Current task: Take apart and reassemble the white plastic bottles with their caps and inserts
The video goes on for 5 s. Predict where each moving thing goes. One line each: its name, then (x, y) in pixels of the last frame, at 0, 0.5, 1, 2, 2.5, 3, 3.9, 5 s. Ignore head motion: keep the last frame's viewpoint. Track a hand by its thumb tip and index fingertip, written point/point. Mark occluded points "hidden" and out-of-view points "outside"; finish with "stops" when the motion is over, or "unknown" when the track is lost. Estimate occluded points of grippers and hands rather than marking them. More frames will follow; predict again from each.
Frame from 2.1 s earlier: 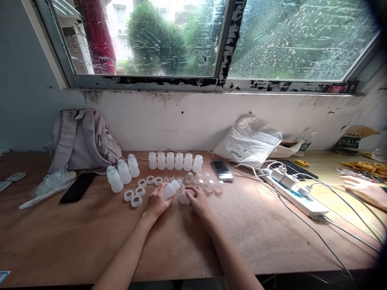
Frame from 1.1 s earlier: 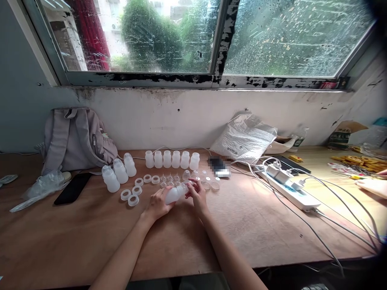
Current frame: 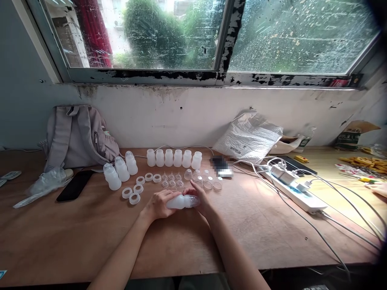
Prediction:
white plastic bottle: (177, 202) (176, 205) (176, 203) (171, 187) (172, 188) (144, 161) (143, 155) (142, 159)
clear dome cap: (193, 201) (191, 204) (190, 203) (169, 176) (166, 173) (141, 151) stops
white screw ring: (135, 198) (135, 198) (135, 198) (135, 198) (135, 198) (135, 198) (135, 198) (157, 185)
left hand: (175, 207)/(182, 193) (174, 209)/(181, 194) (172, 209)/(180, 193) (173, 194)/(165, 179) (170, 173)/(166, 169) (145, 151)/(140, 148) (148, 162)/(147, 156) (161, 184)/(162, 186)
right hand: (192, 180)/(185, 194) (188, 182)/(183, 196) (187, 183)/(183, 196) (193, 182)/(187, 180) (192, 184)/(189, 183) (189, 185)/(186, 184) (187, 186)/(185, 186) (184, 189)/(183, 186)

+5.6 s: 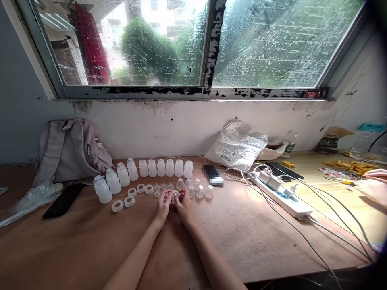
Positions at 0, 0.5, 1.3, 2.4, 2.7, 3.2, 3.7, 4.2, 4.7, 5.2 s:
white plastic bottle: (143, 168) (143, 168) (143, 168) (143, 168) (144, 167) (143, 171) (163, 202) (162, 200) (165, 200) (167, 202)
white screw ring: (173, 196) (174, 199) (174, 198) (174, 198) (176, 197) (176, 197) (179, 195) (177, 195) (180, 192) (178, 195)
left hand: (172, 193)/(172, 192) (176, 201)/(177, 194) (174, 200)/(176, 194) (165, 200)/(172, 187) (145, 170)/(143, 162) (145, 172)/(145, 171) (162, 205)/(164, 203) (168, 202)/(158, 190) (166, 206)/(163, 193) (165, 208)/(166, 195)
right hand: (176, 196)/(178, 193) (178, 196)/(179, 200) (177, 196)/(179, 200) (177, 195)/(178, 193) (178, 193)/(179, 192) (178, 194)/(179, 190) (182, 190)/(182, 194) (182, 190)/(181, 197) (184, 191)/(184, 188) (183, 194)/(183, 187)

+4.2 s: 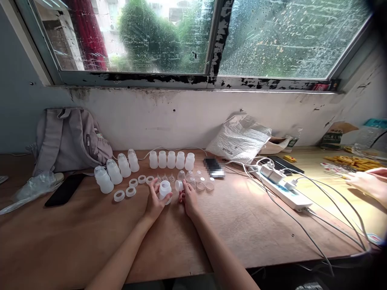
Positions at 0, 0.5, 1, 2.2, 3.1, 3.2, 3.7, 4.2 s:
left hand: (170, 193)/(160, 181) (168, 196)/(165, 184) (167, 198)/(168, 186) (169, 199)/(169, 187) (170, 198)/(170, 191) stops
right hand: (184, 181)/(182, 188) (186, 182)/(186, 179) (185, 186)/(185, 179) (184, 186)/(182, 181) (182, 185)/(181, 185) (182, 184)/(183, 189) (185, 182)/(183, 185) (182, 185)/(179, 184)

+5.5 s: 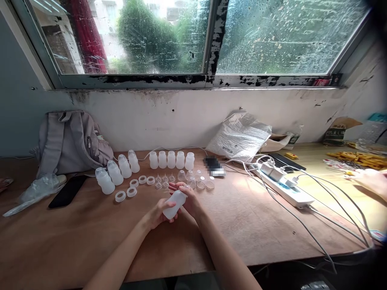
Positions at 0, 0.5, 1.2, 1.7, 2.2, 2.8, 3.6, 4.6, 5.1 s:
white plastic bottle: (174, 205) (175, 200) (166, 189) (163, 189) (169, 194) (171, 200) (167, 195) (167, 188) (149, 165)
white screw ring: (181, 195) (181, 194) (171, 183) (169, 182) (177, 190) (181, 195) (174, 191) (167, 179) (147, 156)
clear silicone nipple: hidden hidden (174, 179) (172, 179) (181, 187) hidden hidden hidden hidden
clear dome cap: hidden hidden (184, 194) (187, 187) (184, 186) (185, 194) (179, 188) (167, 176) (147, 152)
left hand: (176, 201)/(181, 204) (180, 205)/(180, 194) (167, 194)/(163, 183) (165, 194)/(162, 183) (171, 200)/(170, 186) (171, 207)/(172, 193) (170, 200)/(168, 188) (164, 183)/(164, 171) (151, 155)/(148, 151)
right hand: (181, 186)/(178, 186) (180, 185)/(179, 186) (189, 184)/(189, 179) (189, 180)/(190, 180) (186, 179)/(187, 183) (186, 184)/(186, 193) (174, 189)/(173, 187) (170, 197)/(169, 186) (171, 193)/(170, 186)

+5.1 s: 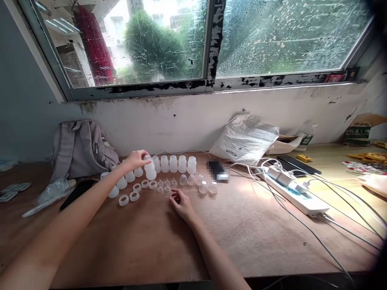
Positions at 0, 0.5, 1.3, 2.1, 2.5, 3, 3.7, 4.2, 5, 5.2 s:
white screw ring: (134, 196) (134, 196) (134, 196) (145, 190) (163, 187) (166, 190) stops
left hand: (151, 161)/(149, 157) (147, 158)/(145, 155) (148, 157)/(147, 151) (147, 190)/(147, 191) (157, 184)/(162, 187) (162, 185)/(166, 185) (166, 187)/(172, 187) (166, 188)/(169, 189) (166, 190)/(169, 189) (167, 191)/(168, 190)
right hand: (172, 198)/(171, 191) (172, 197)/(170, 192) (173, 196)/(170, 192) (169, 191)/(169, 189) (173, 187)/(175, 188) (168, 189)/(170, 189) stops

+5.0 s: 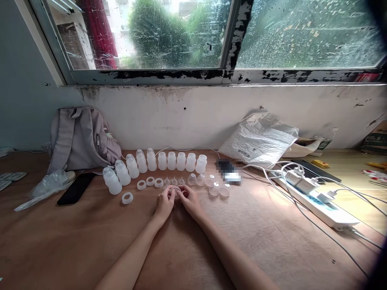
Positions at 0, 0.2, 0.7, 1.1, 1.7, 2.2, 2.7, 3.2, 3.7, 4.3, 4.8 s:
left hand: (175, 190)/(177, 189) (176, 191)/(176, 189) (175, 191)/(176, 191) (176, 191)/(176, 192) (173, 191)/(174, 190) (174, 190)/(175, 190) (175, 190)/(174, 193) (176, 192)/(174, 194) (177, 193)/(177, 192) (178, 199)/(179, 195) (178, 199)/(179, 195)
right hand: (178, 190)/(176, 190) (178, 190)/(174, 187) (178, 190)/(173, 187) (178, 191)/(177, 192) (177, 190)/(176, 190) (178, 190)/(174, 187) (178, 190)/(174, 190) (178, 190)/(174, 190) (178, 192)/(178, 193) (180, 195)/(183, 196) (181, 194)/(181, 194)

